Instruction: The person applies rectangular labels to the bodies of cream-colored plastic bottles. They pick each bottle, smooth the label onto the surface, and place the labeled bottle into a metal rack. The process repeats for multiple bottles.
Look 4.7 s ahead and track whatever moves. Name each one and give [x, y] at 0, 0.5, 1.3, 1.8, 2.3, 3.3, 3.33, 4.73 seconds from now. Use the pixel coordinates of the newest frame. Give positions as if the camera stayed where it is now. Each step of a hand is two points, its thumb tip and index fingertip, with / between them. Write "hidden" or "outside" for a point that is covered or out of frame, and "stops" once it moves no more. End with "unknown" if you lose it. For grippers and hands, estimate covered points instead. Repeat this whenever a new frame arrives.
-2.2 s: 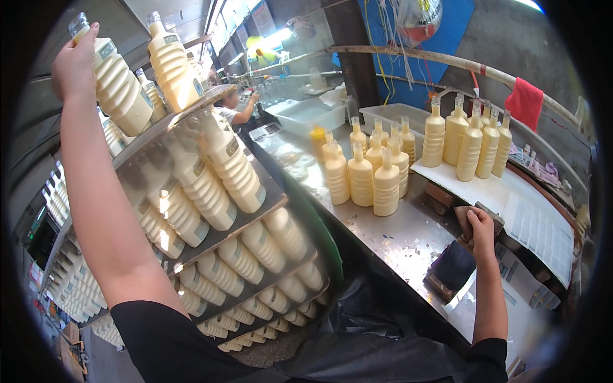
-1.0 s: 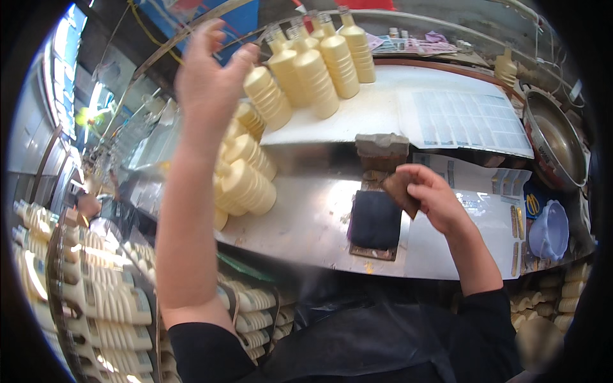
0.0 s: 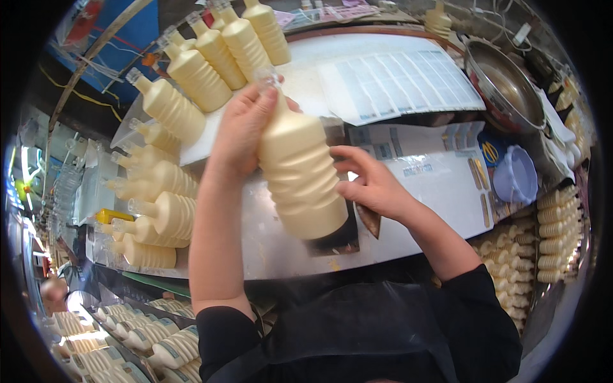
cream plastic bottle: [299, 170] [322, 177] [307, 179] [306, 180] [311, 181] [317, 177] [315, 178] [332, 190]
brown flat scraper: [369, 218] [368, 232] hidden hidden [432, 215] [444, 260] [444, 260] [362, 182]
long narrow blue label: [419, 169] [419, 169] [419, 169] [419, 169] [421, 168] [451, 226] [451, 226] [315, 149]
left hand: [272, 88]/[283, 83] [339, 192]/[291, 156] [314, 203]/[278, 171] [313, 206]/[279, 174] [323, 205]/[282, 173] [311, 196]/[286, 171] [306, 194]/[285, 171] [301, 147]/[298, 147]
right hand: [339, 185]/[335, 156] [344, 194]/[349, 175] [485, 224]/[485, 219] [480, 234]/[483, 220] [436, 190]/[429, 172] [452, 235]/[446, 247] [452, 233]/[445, 245] [338, 144]/[339, 150]

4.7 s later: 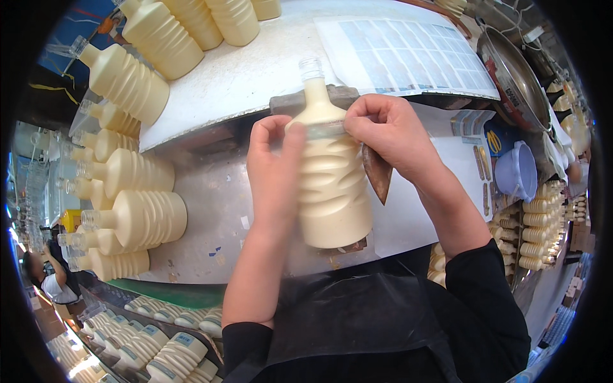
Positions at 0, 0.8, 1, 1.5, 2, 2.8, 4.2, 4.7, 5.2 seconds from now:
brown flat scraper: [377, 173] [382, 168] [387, 160] [371, 174] [378, 168] [379, 173] [381, 189] [372, 186] [374, 184]
left hand: [297, 124]/[290, 123] [294, 129]/[288, 124] [288, 128]/[287, 125] [293, 129]/[285, 124] [277, 132]/[287, 122] [302, 133]/[294, 122] [316, 169]/[291, 132] [277, 135]/[283, 125] [276, 136]/[280, 124]
right hand: [348, 123]/[347, 129] [352, 122]/[354, 128] [359, 113]/[359, 121] [339, 121]/[349, 117] [350, 113]/[350, 116] [346, 124]/[352, 117] [361, 136]/[346, 122] [344, 127]/[340, 119] [349, 124]/[338, 117]

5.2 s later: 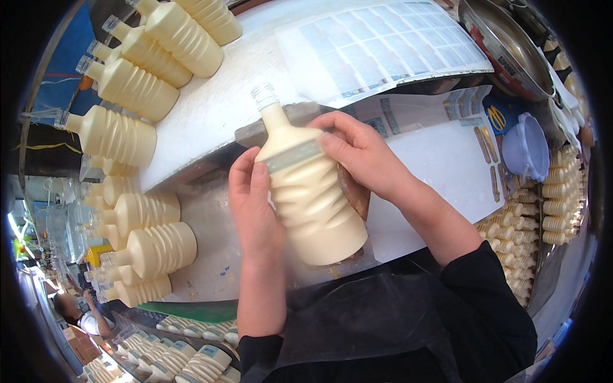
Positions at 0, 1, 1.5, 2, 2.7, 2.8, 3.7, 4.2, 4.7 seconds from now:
brown flat scraper: [356, 195] [347, 193] [357, 186] [367, 220] [358, 185] [358, 185] [313, 107] [323, 109] [256, 118]
left hand: [252, 164]/[256, 151] [254, 160]/[258, 149] [255, 163]/[256, 147] [307, 192]/[275, 154] [263, 158]/[262, 148] [264, 159]/[262, 149] [230, 162]/[265, 141] [268, 162]/[264, 146] [260, 162]/[268, 142]
right hand: [319, 138]/[310, 132] [302, 147]/[318, 136] [318, 128]/[312, 130] [345, 162]/[331, 138] [317, 135]/[317, 132] [317, 135]/[317, 132] [314, 96]/[311, 76] [329, 102]/[333, 74] [269, 128]/[257, 96]

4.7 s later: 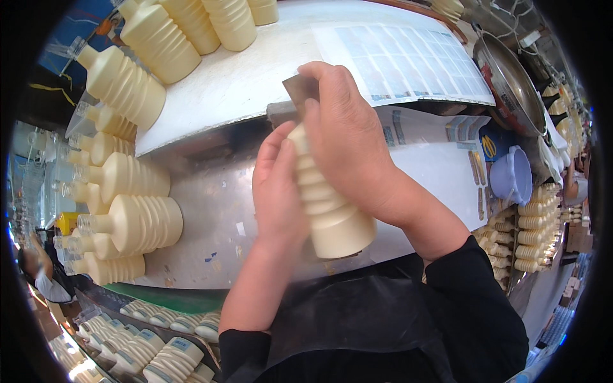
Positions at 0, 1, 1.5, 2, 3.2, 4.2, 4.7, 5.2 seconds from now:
brown flat scraper: [302, 93] [339, 102] [351, 101] [320, 96] [371, 114] [391, 191] [399, 234] [401, 248]
long narrow blue label: [324, 141] [325, 141] [322, 139] [314, 142] [312, 140] [304, 138] [306, 134] [310, 129]
small square blue label: hidden hidden hidden hidden hidden [387, 137] [387, 176] [409, 228]
left hand: [286, 140]/[294, 124] [307, 139]/[294, 133] [287, 138]/[289, 130] [280, 139]/[296, 128] [284, 153]/[269, 129] [316, 206]/[273, 166] [301, 205]/[274, 173] [303, 221]/[276, 192]
right hand: [313, 105]/[307, 73] [350, 101]/[351, 72] [359, 102]/[362, 77] [333, 98]/[331, 67] [374, 118]/[380, 94] [392, 159]/[388, 142] [394, 201]/[383, 181] [408, 247]/[403, 224]

